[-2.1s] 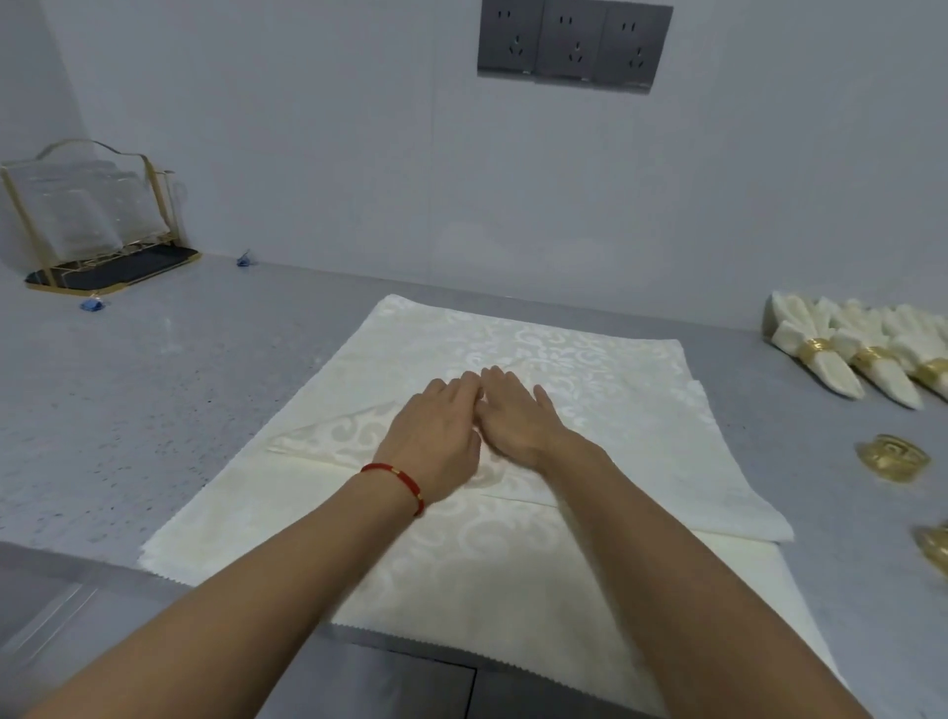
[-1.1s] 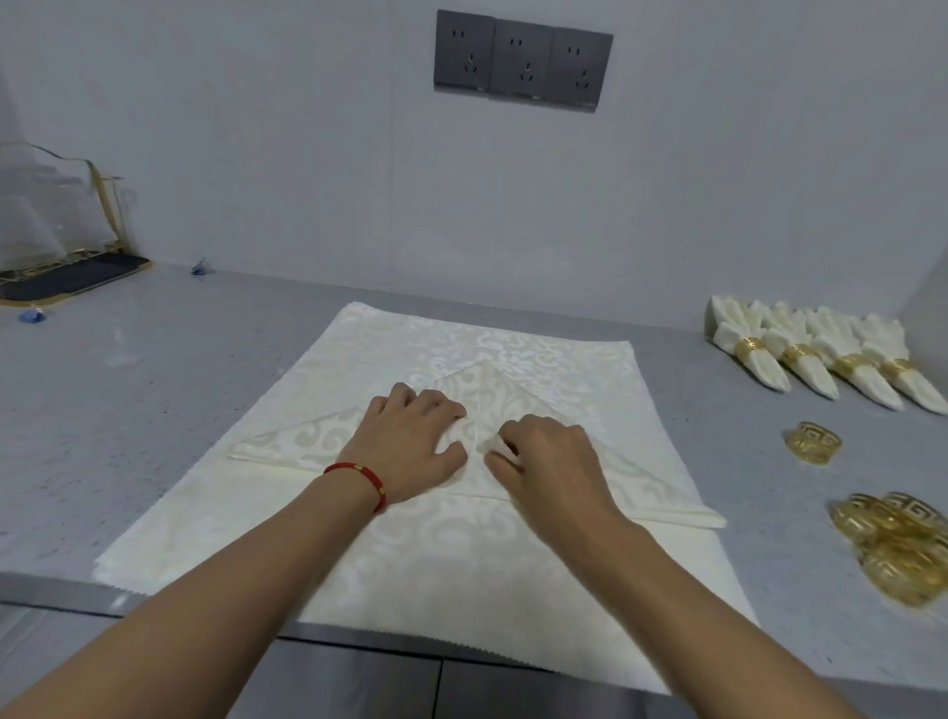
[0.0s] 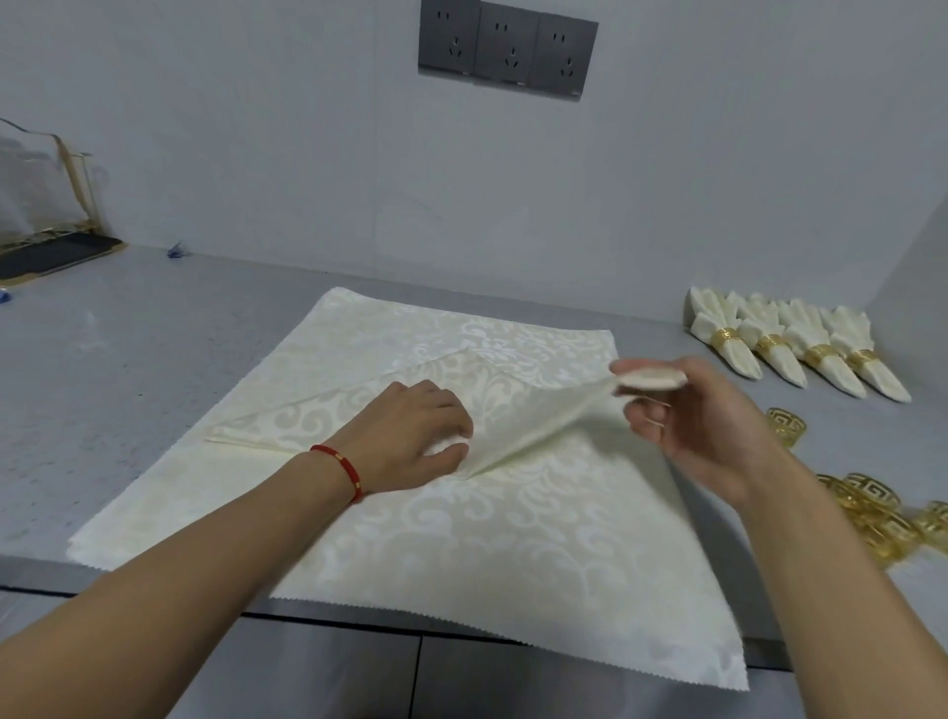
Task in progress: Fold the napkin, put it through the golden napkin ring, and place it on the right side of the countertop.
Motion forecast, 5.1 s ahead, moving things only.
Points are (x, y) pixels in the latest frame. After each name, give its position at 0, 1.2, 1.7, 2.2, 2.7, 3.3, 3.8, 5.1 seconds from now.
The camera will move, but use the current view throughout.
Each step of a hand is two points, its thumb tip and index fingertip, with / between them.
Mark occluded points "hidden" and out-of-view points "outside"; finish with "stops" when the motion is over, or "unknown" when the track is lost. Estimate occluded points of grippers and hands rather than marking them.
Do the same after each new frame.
cream patterned napkin: (481, 415) (453, 392) (455, 414) (451, 416) (432, 416) (447, 401) (457, 403) (500, 416)
left hand: (464, 446)/(465, 441) (458, 451)/(461, 436) (413, 427)/(453, 407) (405, 415)/(440, 395) (278, 427)/(294, 402) (411, 339)/(409, 349) (424, 363)/(424, 363) (454, 386)/(462, 369)
right hand: (647, 374)/(610, 376) (487, 364)/(482, 365) (476, 408)/(474, 401) (436, 446)/(463, 410) (440, 446)/(459, 404) (451, 454)/(460, 408) (458, 427)/(453, 395) (537, 367)/(544, 368)

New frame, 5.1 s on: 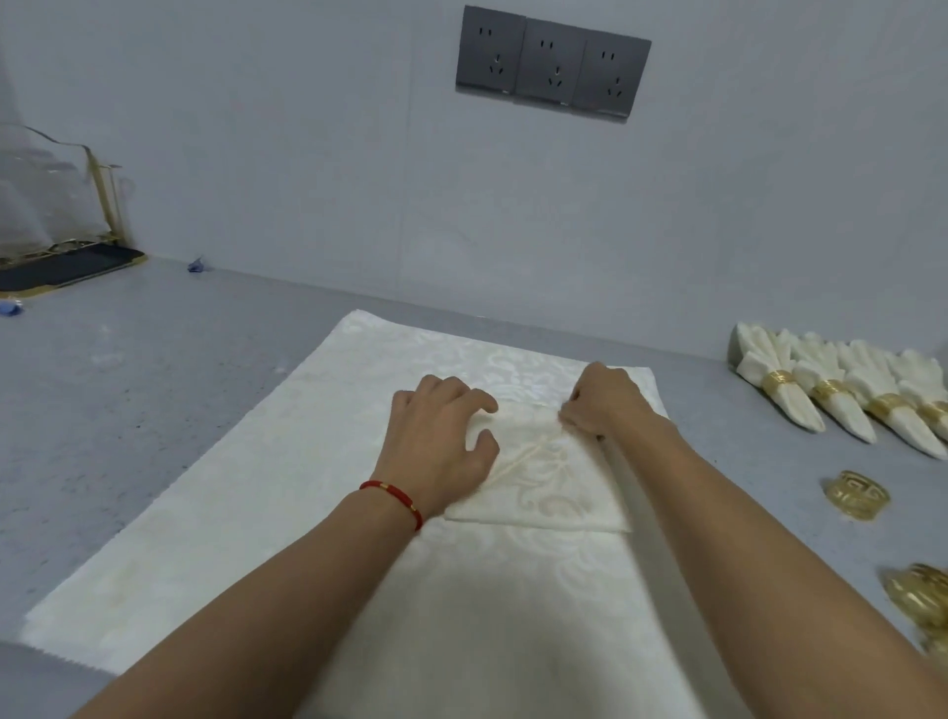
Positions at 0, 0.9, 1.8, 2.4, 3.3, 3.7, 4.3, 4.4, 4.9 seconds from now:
cream patterned napkin: (533, 467) (583, 484) (580, 491) (580, 483) (572, 477) (552, 455) (547, 446) (551, 456) (560, 466)
left hand: (484, 434)/(493, 412) (498, 462)/(506, 466) (492, 465)/(509, 478) (495, 481)/(501, 479) (495, 452)/(513, 462) (495, 452)/(512, 465) (499, 447)/(504, 462) (497, 446)/(508, 451) (518, 445)/(518, 439)
right hand: (574, 410)/(583, 412) (656, 470)/(655, 468) (641, 539)/(604, 521) (637, 498)/(652, 525) (618, 479)/(639, 496) (583, 405)/(571, 414) (572, 412)/(573, 423) (573, 406)/(567, 415) (584, 406)/(592, 423)

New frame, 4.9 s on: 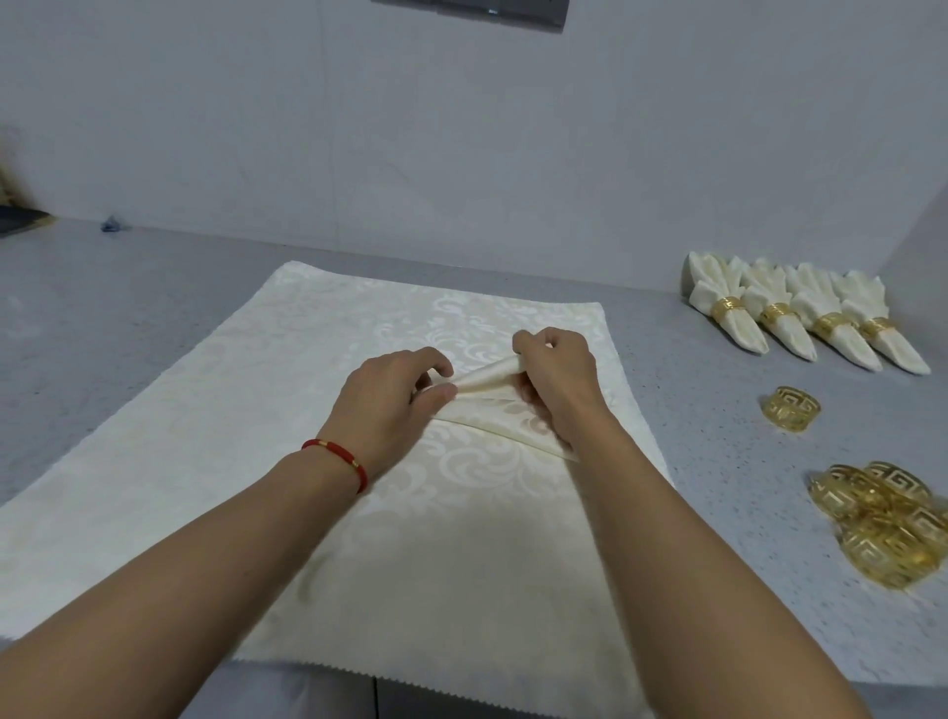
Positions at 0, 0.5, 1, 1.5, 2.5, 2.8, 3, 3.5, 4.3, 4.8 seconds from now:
cream patterned napkin: (496, 400) (505, 410) (518, 416) (526, 417) (517, 411) (510, 483) (529, 483) (531, 483) (564, 421) (526, 314)
golden napkin ring: (791, 408) (791, 408) (791, 408) (791, 408) (791, 408) (791, 408) (791, 408) (791, 408) (689, 375) (626, 355)
left hand: (450, 382)/(451, 376) (447, 391)/(447, 403) (466, 390)/(450, 403) (467, 393)/(468, 391) (448, 423)/(454, 411) (462, 495)/(472, 475) (456, 482)/(463, 473) (457, 486)/(477, 468) (547, 430)/(550, 441) (519, 323)/(535, 321)
right hand: (519, 339)/(529, 356) (525, 383)/(519, 398) (516, 423)/(515, 399) (524, 427)/(524, 405) (563, 386)/(558, 383) (571, 467)/(562, 473) (547, 524)/(565, 483) (552, 470)/(604, 464) (767, 426)/(770, 393) (630, 343)/(635, 338)

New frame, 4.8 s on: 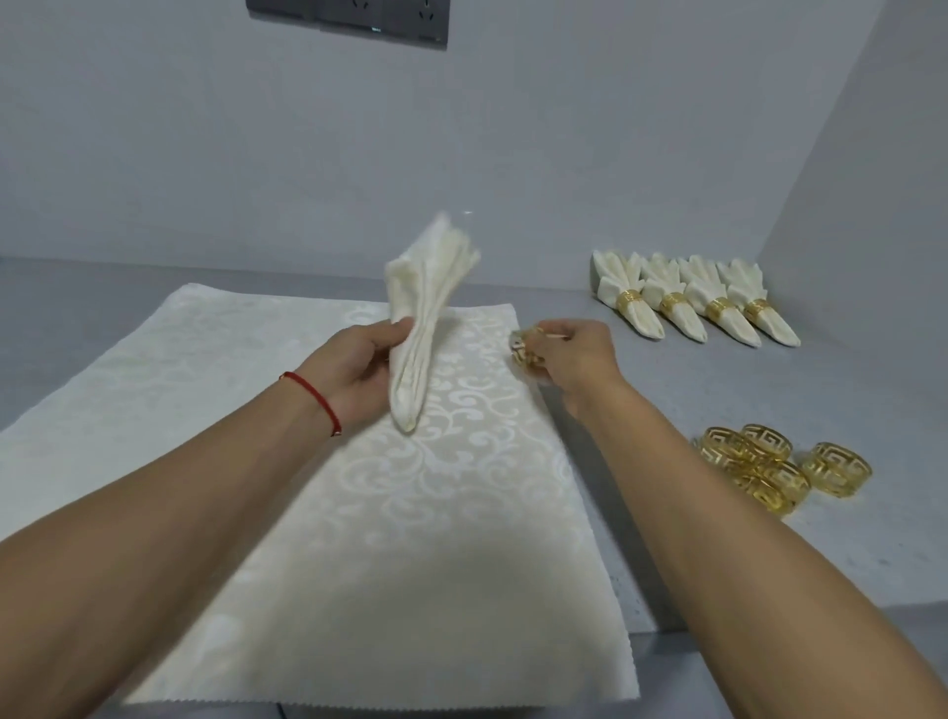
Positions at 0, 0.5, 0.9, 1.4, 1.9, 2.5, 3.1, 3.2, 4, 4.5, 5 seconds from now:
cream patterned napkin: (422, 319) (329, 310) (374, 314) (391, 336) (427, 380) (436, 384) (438, 388) (437, 387) (563, 309) (578, 290) (580, 294)
golden napkin ring: (526, 350) (459, 347) (420, 351) (407, 360) (425, 387) (425, 387) (425, 387) (425, 387) (566, 319) (581, 296) (582, 298)
left hand: (415, 327)/(433, 325) (357, 341)/(351, 317) (393, 356)/(404, 335) (404, 331)/(407, 327) (399, 343)/(399, 336) (397, 358)/(375, 319) (398, 357)/(381, 313) (397, 357)/(380, 313) (416, 360)/(404, 327) (413, 368)/(409, 336) (403, 374)/(423, 370)
right hand: (529, 338)/(535, 333) (452, 362)/(475, 342) (415, 374)/(436, 338) (392, 381)/(424, 344) (433, 340)/(455, 338) (465, 335)/(462, 318) (478, 325)/(501, 314) (460, 323)/(496, 319) (565, 324)/(609, 304) (579, 303)/(606, 302) (521, 331)/(519, 319)

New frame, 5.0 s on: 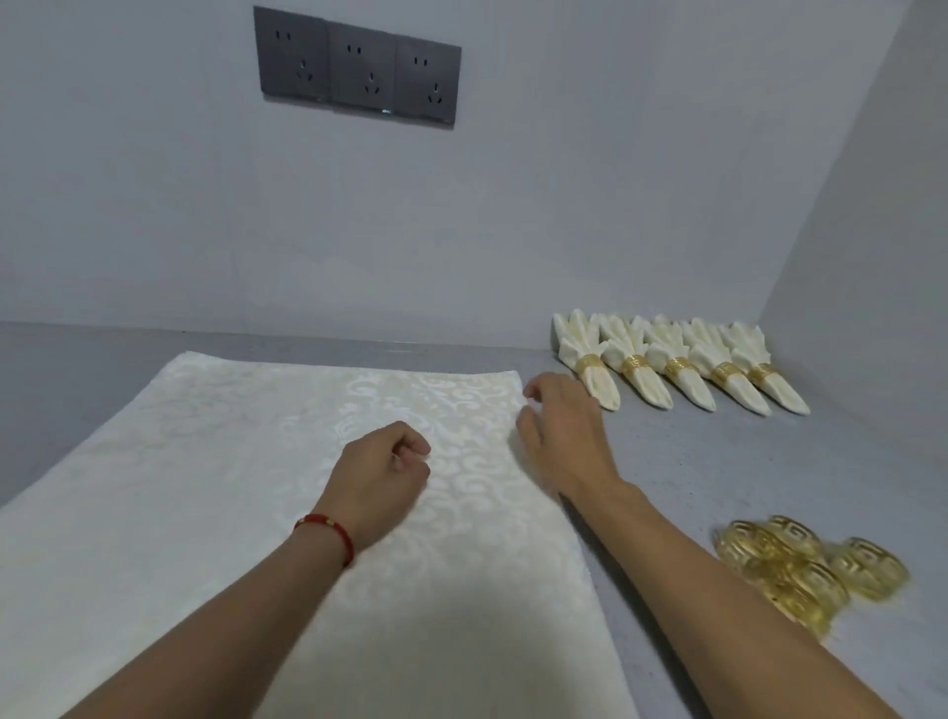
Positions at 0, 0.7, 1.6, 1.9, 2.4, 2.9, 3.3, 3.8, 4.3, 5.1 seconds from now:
cream patterned napkin: (326, 497) (299, 565) (299, 547) (286, 594) (325, 499) (333, 499) (332, 498) (327, 496) stops
left hand: (408, 460)/(430, 457) outside outside outside (67, 437)/(50, 462) (102, 420)/(55, 456) (116, 420)/(70, 446) (121, 417)/(70, 447) (84, 405)/(71, 429) (184, 505)/(184, 455)
right hand: (531, 409)/(529, 395) outside (573, 555)/(579, 584) (559, 577)/(576, 600) (529, 435)/(545, 457) (517, 427)/(544, 442) (514, 429)/(543, 439) (515, 429)/(541, 443) (517, 416)/(534, 405) (475, 522)/(504, 472)

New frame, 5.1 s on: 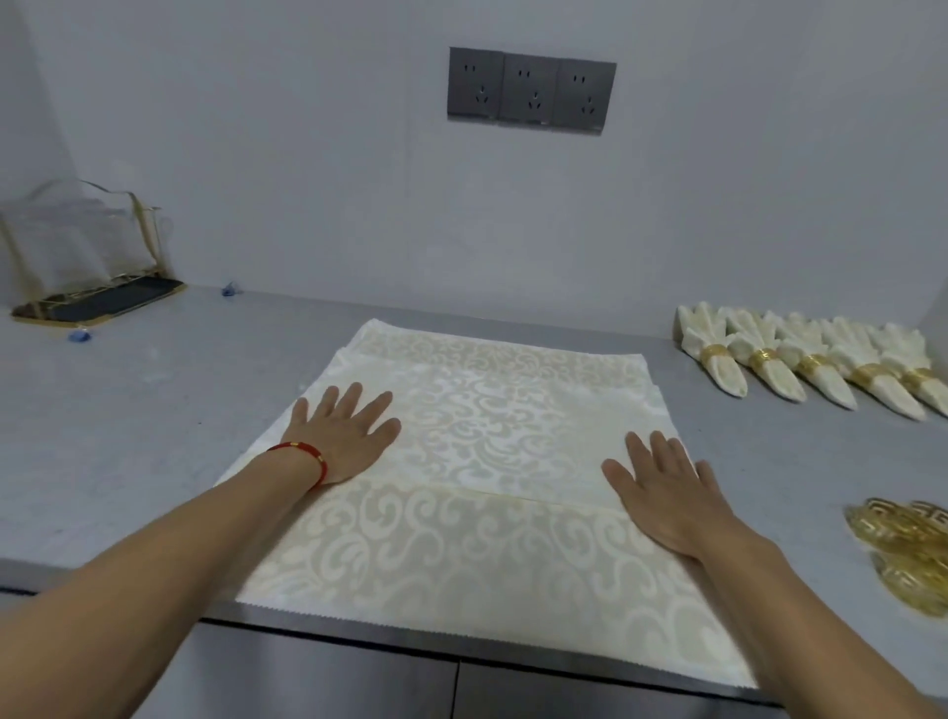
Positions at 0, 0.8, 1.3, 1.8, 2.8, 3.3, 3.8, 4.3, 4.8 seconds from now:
cream patterned napkin: (496, 430) (496, 430) (501, 427) (519, 443) (534, 444) (537, 444) (515, 443) (516, 445) (499, 447)
left hand: (395, 421)/(388, 389) (366, 385)/(360, 385) (349, 356)/(353, 349) (446, 414)/(443, 412) (397, 450)/(398, 417) (402, 455)/(399, 413) (449, 430)/(455, 407) (460, 436)/(465, 417) (460, 438)/(465, 418)
right hand: (612, 464)/(634, 432) (404, 441)/(398, 415) (400, 441)/(394, 407) (456, 395)/(435, 405) (457, 453)/(461, 439) (436, 419)/(440, 393) (485, 400)/(487, 373) (638, 396)/(635, 384) (551, 456)/(540, 452)

